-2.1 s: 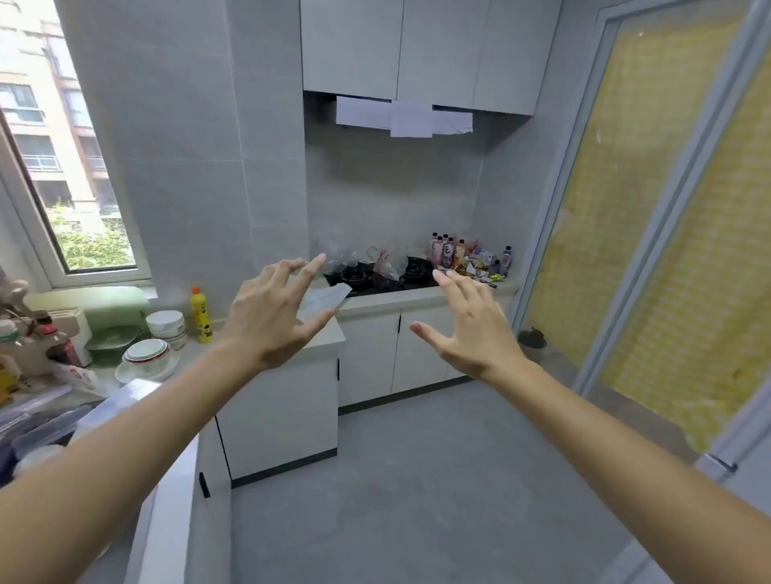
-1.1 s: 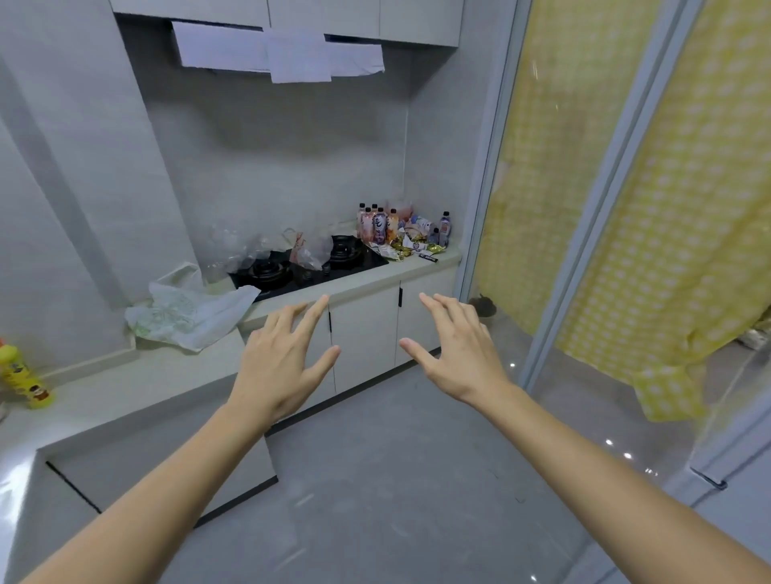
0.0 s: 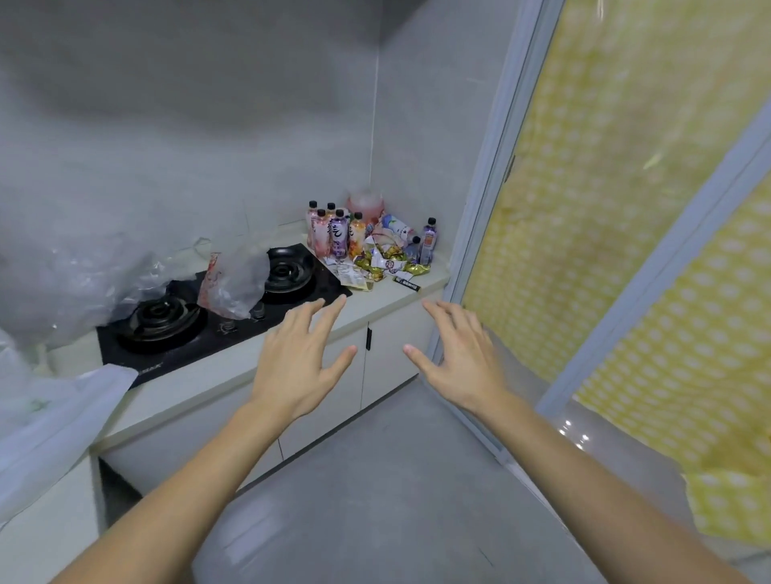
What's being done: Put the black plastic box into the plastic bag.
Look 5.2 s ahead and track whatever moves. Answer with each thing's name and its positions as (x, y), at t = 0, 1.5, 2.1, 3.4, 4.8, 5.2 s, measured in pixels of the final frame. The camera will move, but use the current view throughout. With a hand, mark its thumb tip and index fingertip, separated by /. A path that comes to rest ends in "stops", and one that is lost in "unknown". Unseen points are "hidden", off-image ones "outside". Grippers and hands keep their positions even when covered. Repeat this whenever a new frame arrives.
clear plastic bag with red print: (234, 284) (234, 284) (234, 284) (244, 288) (256, 280) (260, 266)
left hand: (352, 343)/(339, 296) (378, 229)/(366, 222) (357, 219)/(337, 214) (238, 252)/(235, 256) (243, 218)/(245, 214) (230, 191)/(231, 184)
right hand: (407, 342)/(426, 301) (407, 227)/(410, 219) (376, 221)/(372, 212) (276, 237)/(284, 237) (317, 235)/(311, 236) (304, 206)/(303, 204)

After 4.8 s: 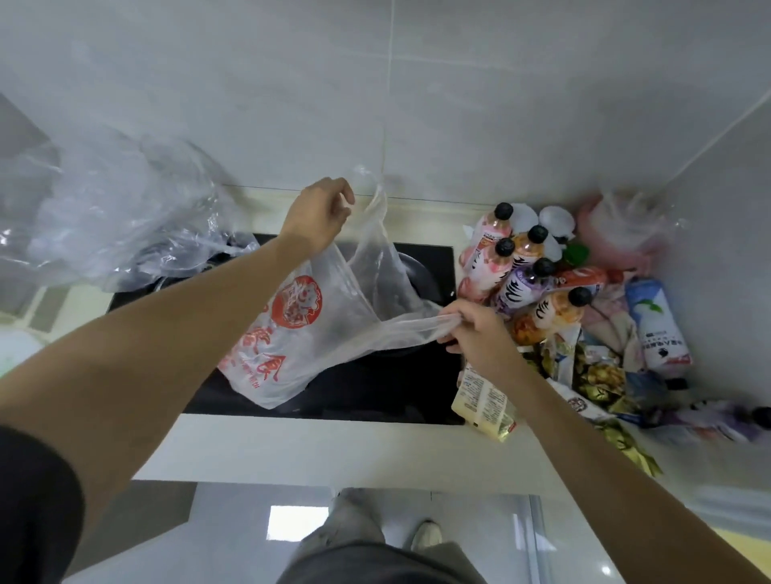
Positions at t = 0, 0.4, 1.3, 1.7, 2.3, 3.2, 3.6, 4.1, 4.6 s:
clear plastic bag with red print: (319, 323) (313, 386) (388, 462) (347, 457) (383, 461) (387, 471) (390, 474) (397, 473) (385, 475)
left hand: (342, 211)/(348, 205) (262, 211)/(278, 186) (282, 335)/(284, 320) (293, 372)/(302, 344) (358, 431)/(352, 393) (351, 439)/(361, 410) (354, 446)/(348, 436) (355, 466)/(348, 416) (351, 503)/(329, 416)
right hand: (454, 323)/(436, 326) (446, 283)/(444, 284) (451, 303)/(427, 298) (411, 351)/(410, 329) (429, 409)/(431, 371) (417, 418)/(407, 415) (399, 425)/(416, 431) (425, 457)/(418, 427) (436, 504)/(414, 425)

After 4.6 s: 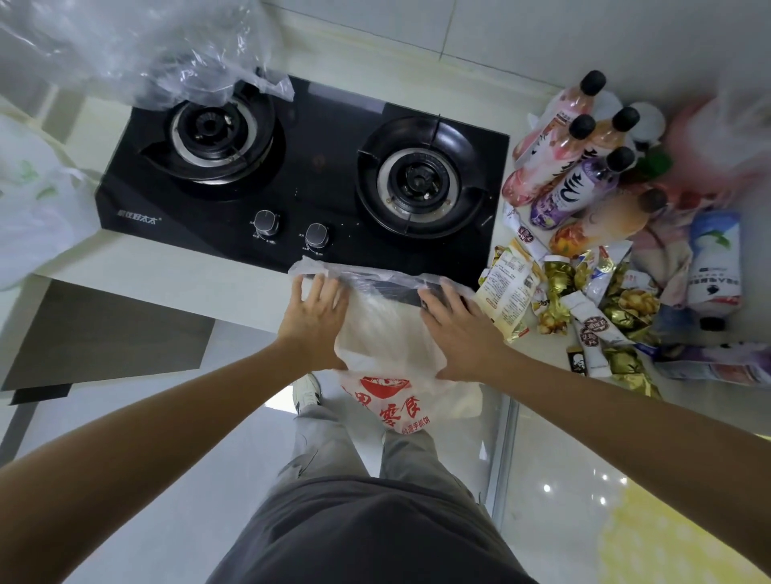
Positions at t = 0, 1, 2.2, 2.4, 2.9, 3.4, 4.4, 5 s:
clear plastic bag with red print: (390, 344) (396, 280) (394, 302) (392, 312) (389, 301) (390, 291) (386, 304) (389, 303)
left hand: (352, 365)/(343, 282) (354, 319)/(371, 278) (340, 324)/(364, 293) (332, 330)/(354, 285) (353, 329)/(339, 266) (333, 307)/(356, 274) (341, 339)/(349, 257) (359, 337)/(369, 279)
right hand: (433, 381)/(426, 309) (453, 315)/(438, 307) (460, 310)/(433, 299) (441, 336)/(420, 288) (435, 348)/(411, 275) (433, 333)/(413, 272) (422, 348)/(419, 269) (416, 345)/(418, 282)

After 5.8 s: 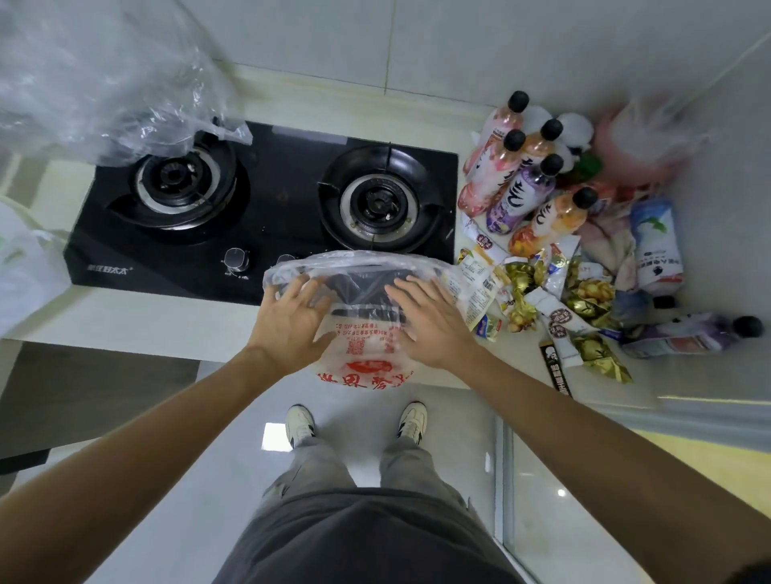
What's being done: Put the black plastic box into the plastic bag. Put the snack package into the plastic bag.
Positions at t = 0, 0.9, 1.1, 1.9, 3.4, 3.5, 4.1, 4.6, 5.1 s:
slim black box: (555, 370) (555, 370) (550, 362) (513, 342) (380, 298) stops
small blue and green packet: (485, 326) (485, 326) (485, 326) (481, 334) (351, 309) stops
white stick packet with red logo: (563, 341) (563, 341) (563, 341) (563, 341) (563, 341) (563, 341) (565, 339) (556, 351) (461, 331)
gold foil snack package: (601, 356) (601, 356) (601, 356) (601, 356) (601, 356) (600, 355) (591, 349) (589, 356) (511, 333)
left hand: (334, 336)/(330, 296) (507, 367)/(514, 334) (491, 366)/(510, 324) (486, 349)/(488, 338) (558, 353)/(541, 343) (574, 356)/(551, 347) (588, 345)/(562, 354) (554, 359)/(544, 363) (450, 347)/(442, 351)
right hand: (395, 328)/(390, 284) (558, 389)/(562, 365) (559, 394)/(558, 367) (519, 347)/(521, 351) (584, 367)/(591, 346) (586, 373)/(596, 344) (595, 360)/(605, 347) (591, 373)/(605, 352) (498, 351)/(523, 327)

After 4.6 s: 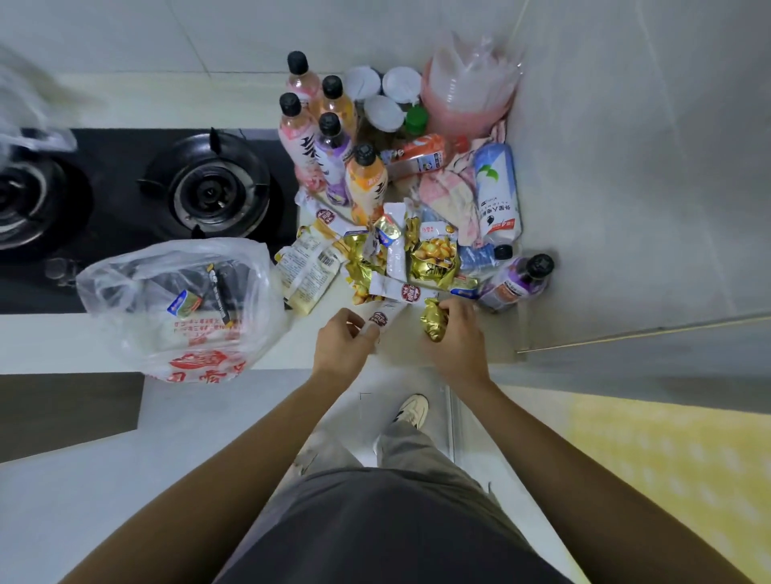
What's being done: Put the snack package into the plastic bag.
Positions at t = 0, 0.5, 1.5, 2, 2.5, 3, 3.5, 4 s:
white stick packet with red logo: (379, 318) (232, 312) (161, 293) (169, 304) stops
gold foil snack package: (434, 319) (301, 308) (205, 295) (211, 321) stops
white stick packet with red logo: (406, 291) (406, 291) (406, 291) (406, 291) (406, 291) (411, 305) (416, 317) (374, 319)
white stick packet with red logo: (395, 238) (395, 238) (395, 238) (395, 238) (395, 238) (397, 237) (393, 237) (317, 276)
left hand: (372, 326)/(364, 332) (219, 329)/(209, 334) (158, 312)/(150, 312) (171, 317)/(175, 306) (328, 296)/(329, 280) (403, 271)/(394, 262) (405, 264)/(391, 261) (318, 283)/(317, 287)
right hand: (427, 336)/(440, 312) (286, 326)/(305, 298) (187, 313)/(201, 285) (206, 305)/(209, 289) (374, 305)/(380, 285) (411, 316)/(412, 286) (427, 328)/(434, 312) (363, 315)/(377, 328)

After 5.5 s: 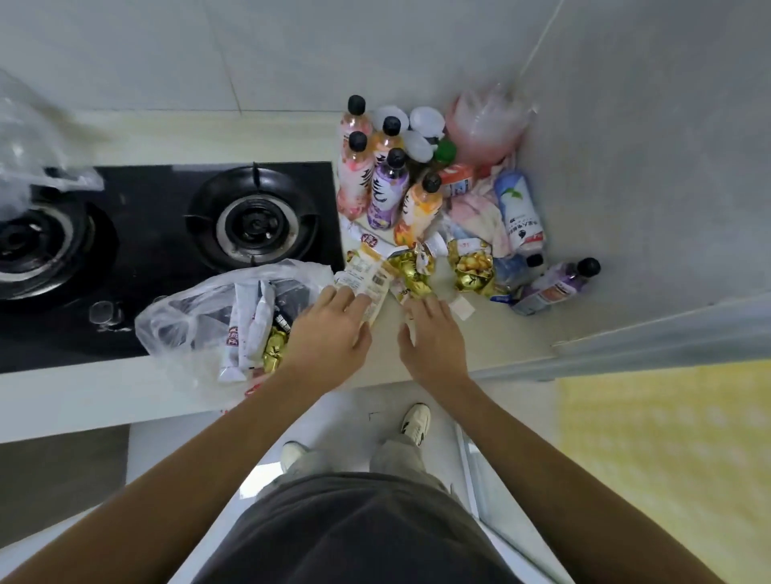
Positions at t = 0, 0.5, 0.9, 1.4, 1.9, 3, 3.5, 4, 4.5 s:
gold and white snack package: (471, 264) (465, 254) (459, 266) (438, 265) (272, 326) (285, 309) stops
gold and white snack package: (412, 260) (411, 265) (415, 263) (397, 269) (236, 333) (227, 337) stops
gold foil snack package: (416, 285) (416, 285) (416, 285) (416, 285) (416, 285) (416, 285) (416, 285) (434, 298) (425, 311)
gold foil snack package: hidden hidden hidden (482, 281) (482, 281) (482, 281) (466, 285) (450, 289) (446, 299)
left hand: (362, 326)/(362, 306) (426, 274)/(404, 261) (436, 254)/(412, 255) (398, 275)/(393, 288) (216, 336)/(209, 358) (362, 311)/(362, 284) (442, 290)/(441, 258) (423, 313)/(433, 272) (417, 320)/(418, 291)
right hand: (407, 329)/(408, 316) (464, 281)/(465, 253) (463, 290)/(471, 265) (453, 294)/(446, 270) (279, 350)/(263, 325) (400, 322)/(404, 299) (467, 293)/(470, 273) (468, 302)/(472, 280) (452, 313)/(461, 291)

